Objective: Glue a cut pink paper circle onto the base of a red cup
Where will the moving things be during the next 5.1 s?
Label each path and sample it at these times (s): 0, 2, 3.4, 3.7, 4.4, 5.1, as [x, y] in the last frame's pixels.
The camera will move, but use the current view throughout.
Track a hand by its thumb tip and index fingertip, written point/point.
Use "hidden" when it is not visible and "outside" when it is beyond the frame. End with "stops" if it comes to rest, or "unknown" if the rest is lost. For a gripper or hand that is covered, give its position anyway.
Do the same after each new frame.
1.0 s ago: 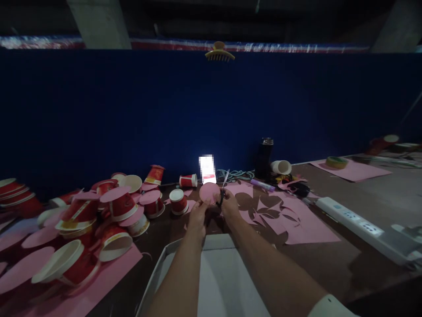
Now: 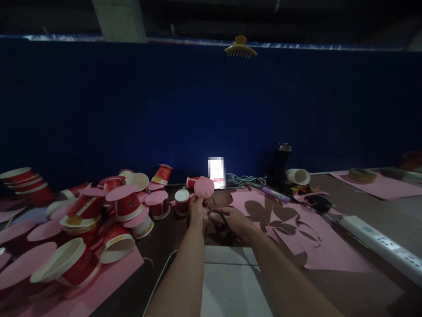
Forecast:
pink paper circle: [204, 188] [207, 190] [207, 192] [207, 192] [209, 192] [212, 196]
black-handled scissors: [214, 211] [213, 212] [212, 214] [212, 213] [233, 217] [227, 218]
right hand: [213, 215]/[212, 214] [209, 214]/[209, 215] [209, 214]/[209, 216] [210, 217]/[211, 219] [237, 217]/[242, 215] [230, 226]/[230, 219]

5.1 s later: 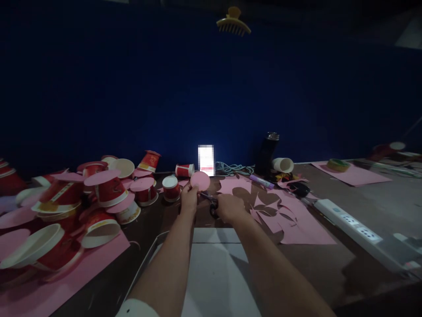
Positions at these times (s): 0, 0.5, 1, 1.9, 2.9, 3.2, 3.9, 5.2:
pink paper circle: [200, 181] [201, 181] [200, 181] [203, 200] [208, 208] stops
purple glue stick: [263, 182] hidden hidden [223, 186] [210, 187] [213, 192] hidden [221, 193]
purple glue stick cap: [253, 178] hidden hidden [220, 176] [203, 175] [198, 193] [209, 206] [181, 202]
left hand: [200, 183]/[197, 183] [199, 184]/[198, 183] [199, 184]/[198, 184] [198, 200]/[199, 204] [197, 199]/[194, 184] [199, 201]/[196, 185] [210, 205]/[208, 204] [205, 216]/[206, 215]
right hand: [217, 210]/[217, 203] [254, 178]/[258, 174] unknown

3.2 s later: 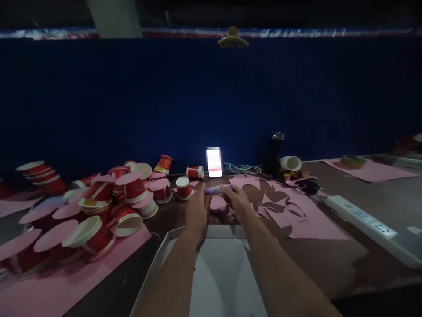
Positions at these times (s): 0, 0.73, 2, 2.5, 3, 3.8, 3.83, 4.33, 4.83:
purple glue stick cap: [208, 191] [218, 202] [193, 200] stops
left hand: [209, 198]/[206, 184] [219, 202]/[217, 201] [215, 212]/[216, 212] [216, 212]/[217, 209] [213, 201]/[215, 204] stops

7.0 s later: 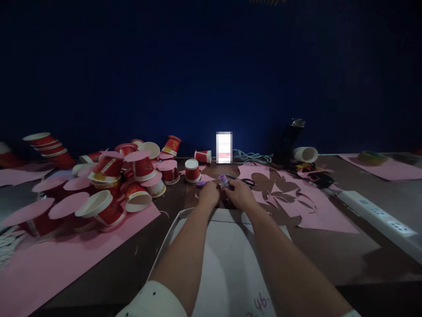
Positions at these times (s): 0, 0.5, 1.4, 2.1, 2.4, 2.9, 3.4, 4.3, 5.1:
black-handled scissors: [245, 181] [245, 181] [245, 181] [245, 181] [245, 181] [245, 181] [245, 181] [237, 172] [238, 176]
purple glue stick: [224, 181] [233, 176] [240, 171] [252, 172] [258, 173] [266, 173] [270, 182] [283, 173] [283, 173]
right hand: [224, 187]/[224, 185] [227, 180]/[231, 181] [235, 173]/[237, 176] [247, 167]/[246, 174] unknown

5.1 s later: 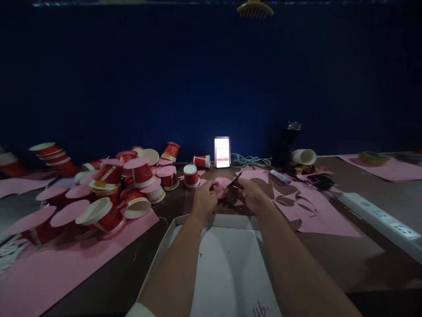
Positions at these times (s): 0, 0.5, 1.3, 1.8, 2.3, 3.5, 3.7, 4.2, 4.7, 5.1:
pink paper circle: [221, 187] [212, 181] [210, 182] [211, 182] [213, 183] [218, 186] [218, 185] [218, 179] stops
black-handled scissors: [235, 180] [236, 172] [230, 187] [230, 188] [229, 191] [227, 197] stops
left hand: [213, 191]/[219, 183] [206, 182]/[202, 175] [209, 180]/[205, 177] [209, 182]/[202, 184] [212, 184]/[208, 182] [220, 185]/[214, 178] [219, 185]/[214, 178] [216, 181]/[212, 182] [220, 185]/[216, 186] [221, 186]/[217, 186]
right hand: [235, 180]/[235, 181] [231, 180]/[231, 177] [232, 194]/[234, 198] [232, 195]/[235, 195] [229, 178]/[229, 186] [224, 182]/[230, 189] [224, 182]/[229, 190] [224, 181]/[230, 188] stops

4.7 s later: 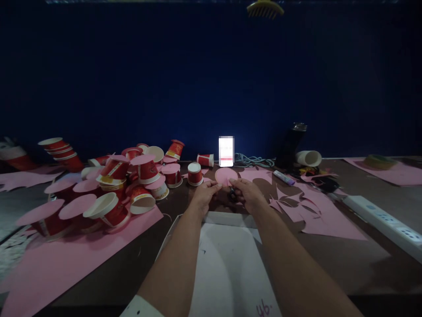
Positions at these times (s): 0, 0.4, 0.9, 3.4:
left hand: [225, 184]/[221, 185] [225, 185]/[221, 185] [226, 185]/[222, 187] [232, 190]/[229, 187]

